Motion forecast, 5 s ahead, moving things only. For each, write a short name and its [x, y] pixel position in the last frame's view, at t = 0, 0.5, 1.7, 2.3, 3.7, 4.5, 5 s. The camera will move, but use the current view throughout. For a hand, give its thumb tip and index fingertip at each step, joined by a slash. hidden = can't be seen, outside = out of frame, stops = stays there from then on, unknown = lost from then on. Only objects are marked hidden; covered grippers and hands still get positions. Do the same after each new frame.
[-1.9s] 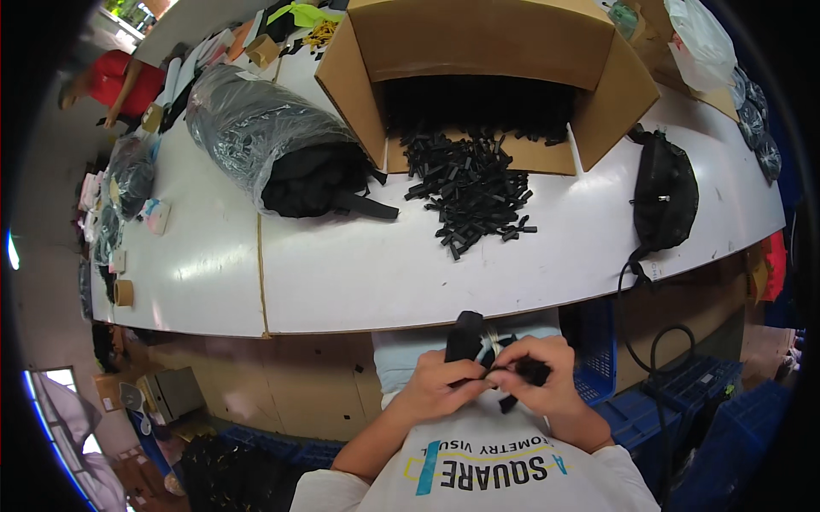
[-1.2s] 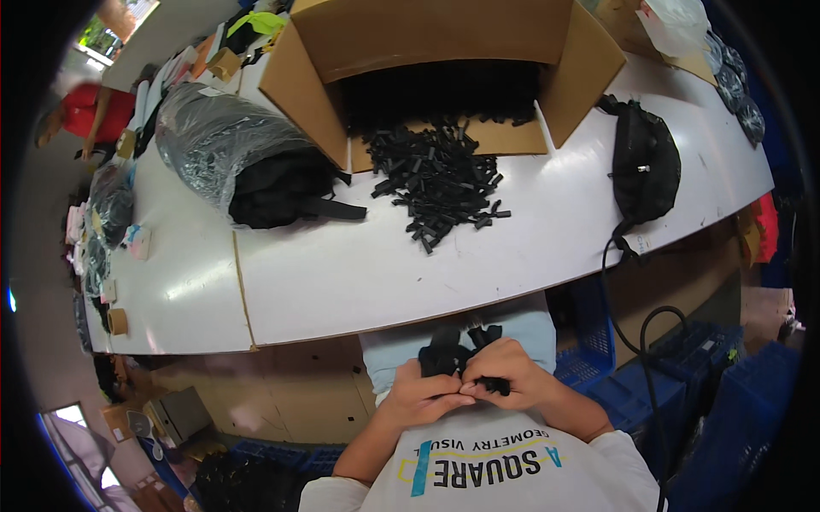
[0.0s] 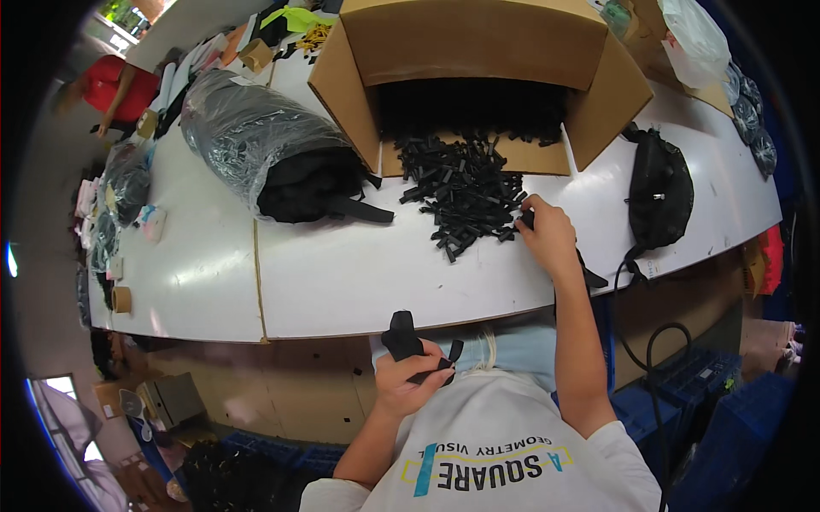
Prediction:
bundle of black zipper tapes: [404, 340] [402, 333] [432, 344] [432, 345] [423, 338] [401, 347] [397, 354]
bundle of black zipper tapes with sliders: [529, 221] [549, 226] [520, 369] [517, 369] [503, 381] [493, 369] [501, 400]
black zipper slider with pull tab: [523, 229] [523, 229] [480, 349] [476, 349] hidden [475, 354] [465, 371]
left hand: [447, 368]/[440, 368] [439, 362]/[425, 368] [465, 364]/[472, 358] [464, 362]/[471, 355] [467, 363]/[465, 354] [455, 372]/[451, 368] [456, 379]/[453, 374]
right hand: [522, 221]/[529, 210] [537, 221]/[544, 216] [487, 363]/[485, 361] [484, 363]/[486, 356] [479, 363]/[474, 355] [461, 368]/[458, 361] [471, 384]/[465, 377]

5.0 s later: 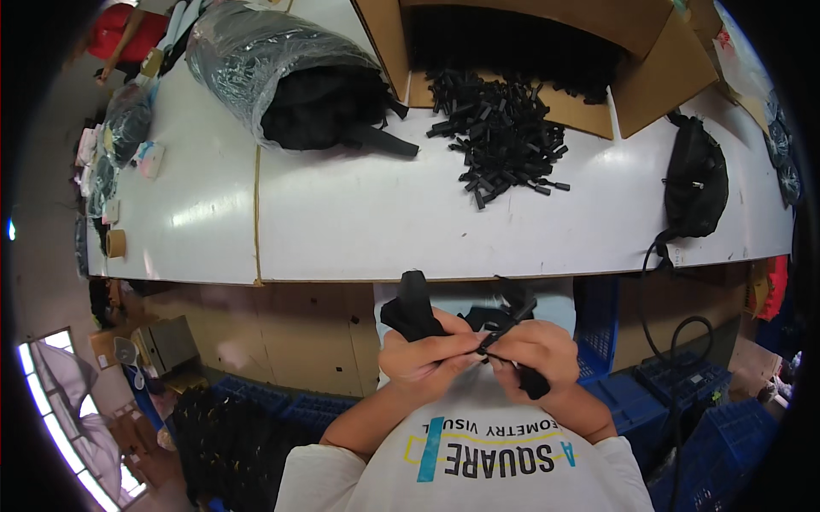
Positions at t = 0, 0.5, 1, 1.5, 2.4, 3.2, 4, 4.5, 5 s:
bundle of black zipper tapes: [413, 310] [429, 327] [427, 325] [445, 327] [445, 326] [451, 326] [458, 318] [446, 314] [459, 320]
bundle of black zipper tapes with sliders: [528, 376] [522, 395] [530, 392] [527, 395] [530, 385] [531, 376] [527, 359] [534, 375] [568, 335]
black zipper slider with pull tab: [493, 338] [503, 354] [500, 351] hidden hidden hidden hidden hidden hidden
left hand: [479, 345]/[478, 341] [486, 359]/[494, 348] [487, 359]/[490, 349] [472, 357]/[493, 353] [471, 349]/[488, 349] [475, 353]/[486, 350] [489, 361]/[484, 349] [487, 364]/[497, 339] [492, 376]/[500, 356]
right hand: [495, 353]/[492, 345] [502, 371]/[503, 361] [500, 365]/[502, 357] [489, 375]/[498, 347] [489, 364]/[495, 346] [491, 361]/[497, 347] [492, 355]/[501, 346] [490, 362]/[500, 352] [557, 321]/[547, 321]

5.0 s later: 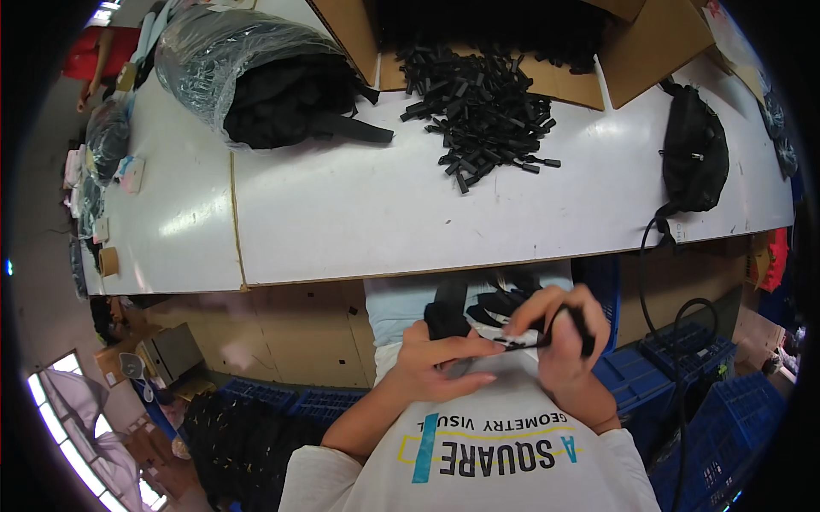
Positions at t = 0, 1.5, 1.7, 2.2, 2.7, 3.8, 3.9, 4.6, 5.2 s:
bundle of black zipper tapes: [447, 315] [451, 326] [451, 327] [423, 304] [402, 295] [414, 276] [417, 276] [422, 292] [416, 287]
bundle of black zipper tapes with sliders: [564, 329] [509, 373] [508, 359] [511, 338] [565, 191] [563, 281] [558, 293] [527, 330] [518, 343]
black zipper slider with pull tab: [547, 163] [547, 163] [547, 163] [547, 163] [546, 162] [505, 242] [494, 252] [475, 273] [475, 270]
left hand: [486, 372]/[493, 352] [485, 384]/[476, 352] [480, 370]/[457, 361] [466, 337]/[449, 329] [453, 320]/[438, 314] [458, 302]/[455, 295] [460, 304]/[459, 295] [464, 305]/[469, 294] [465, 309]/[463, 295]
right hand: [551, 315]/[541, 314] [471, 381]/[488, 370] [469, 357]/[482, 357] [477, 319]/[483, 329] [543, 180]/[557, 171] [531, 254]/[536, 247] [519, 272]/[524, 263] [487, 307]/[480, 294] [486, 314]/[473, 298]

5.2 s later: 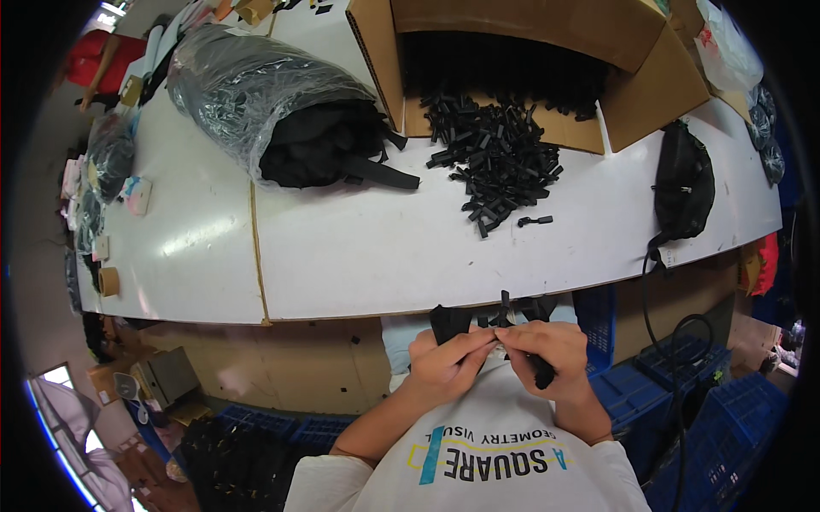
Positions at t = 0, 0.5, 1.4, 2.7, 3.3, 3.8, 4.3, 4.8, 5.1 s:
bundle of black zipper tapes: [450, 324] [424, 336] [448, 370] [472, 365] [468, 369] [469, 370] [465, 371] [474, 358] [476, 355]
bundle of black zipper tapes with sliders: [541, 367] [551, 344] [547, 412] [550, 417] [553, 415] [554, 415] [552, 409] [554, 386] [557, 377]
black zipper slider with pull tab: [504, 308] [508, 320] [537, 373] [528, 368] [530, 372] [528, 376] hidden hidden hidden
left hand: [492, 341]/[492, 330] [483, 353]/[480, 344] [508, 378]/[515, 373] [498, 385]/[508, 381] [493, 385]/[508, 379] [504, 388]/[516, 379] [492, 383]/[511, 376] [505, 378]/[507, 376] [513, 383]/[513, 374]
right hand: [511, 344]/[504, 332] [514, 343]/[514, 322] [527, 397]/[531, 376] [510, 396]/[525, 381] [515, 392]/[528, 379] [515, 398]/[523, 383] [512, 392]/[522, 382] [514, 388]/[524, 377] [517, 384]/[527, 373]

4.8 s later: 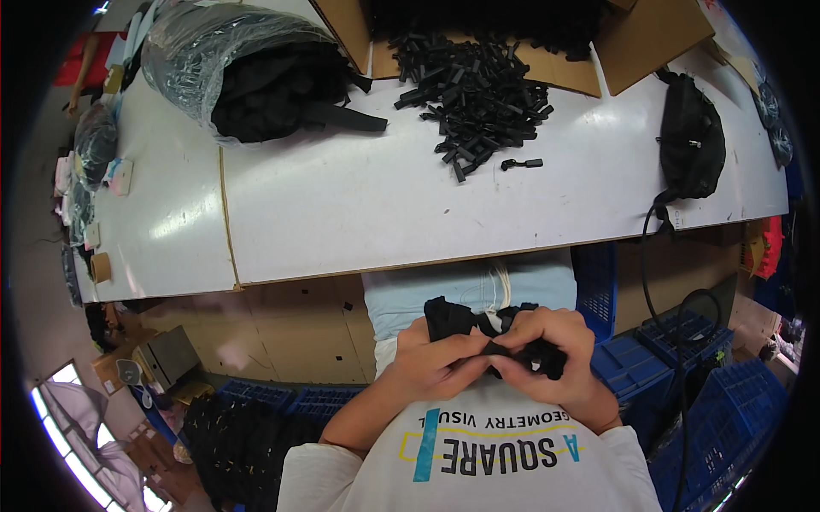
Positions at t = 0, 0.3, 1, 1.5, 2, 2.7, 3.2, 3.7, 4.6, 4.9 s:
bundle of black zipper tapes: [448, 321] [450, 317] [436, 329] [422, 346] [431, 342] [429, 341] [428, 333] [430, 332] [425, 350] [427, 349]
bundle of black zipper tapes with sliders: [543, 358] [546, 348] [540, 384] [530, 394] [536, 396] [528, 392] [521, 384] [539, 379] [538, 386] [538, 389]
left hand: [486, 346]/[488, 343] [495, 353]/[494, 341] [478, 357]/[486, 346] [478, 362]/[483, 349] [479, 362]/[486, 347] [474, 358]/[484, 347] [475, 346]/[482, 337] [478, 358]/[484, 345] [482, 370]/[484, 355] [485, 373]/[489, 353]
right hand: [495, 359]/[507, 346] [498, 354]/[510, 341] [488, 360]/[499, 346] [485, 373]/[494, 353] [490, 368]/[499, 362] [488, 366]/[494, 354] [483, 359]/[492, 341] [487, 362]/[493, 347] [486, 370]/[491, 353] [492, 368]/[495, 359]

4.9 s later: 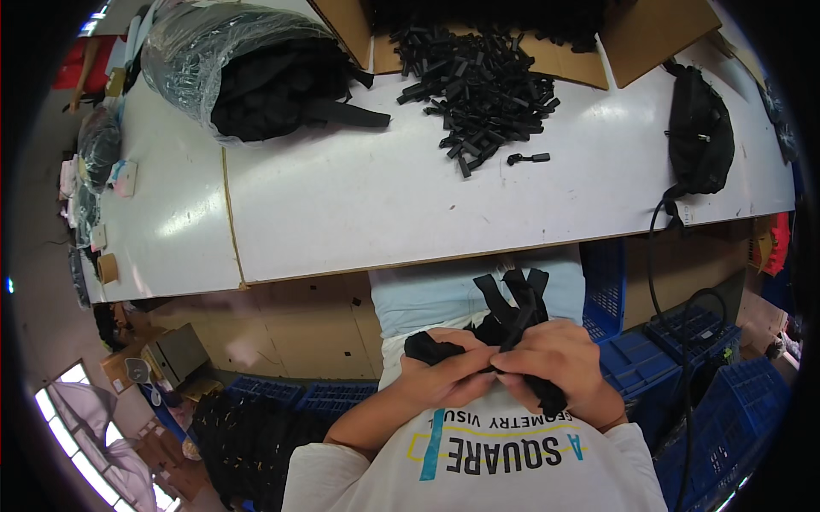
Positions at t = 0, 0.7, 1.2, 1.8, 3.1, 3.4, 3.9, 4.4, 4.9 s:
bundle of black zipper tapes: [432, 348] [433, 353] [433, 352] [436, 350] [445, 337] [451, 327] [451, 320] [458, 323] [466, 320]
bundle of black zipper tapes with sliders: [545, 392] [538, 403] [538, 404] [539, 402] [540, 378] [543, 364] [548, 358] [548, 373] [524, 334]
left hand: [491, 372]/[495, 354] [493, 375]/[497, 360] [492, 375]/[495, 361] [488, 374]/[495, 357] [488, 360]/[490, 346] [486, 357]/[486, 347] [490, 356]/[486, 339] [494, 359]/[504, 343] [502, 368]/[500, 356]
right hand: [498, 369]/[501, 361] [496, 376]/[501, 367] [494, 378]/[500, 368] [496, 378]/[502, 366] [496, 362]/[503, 351] [499, 359]/[504, 344] [501, 349]/[510, 340] [513, 367]/[525, 355] [493, 324]/[496, 318]

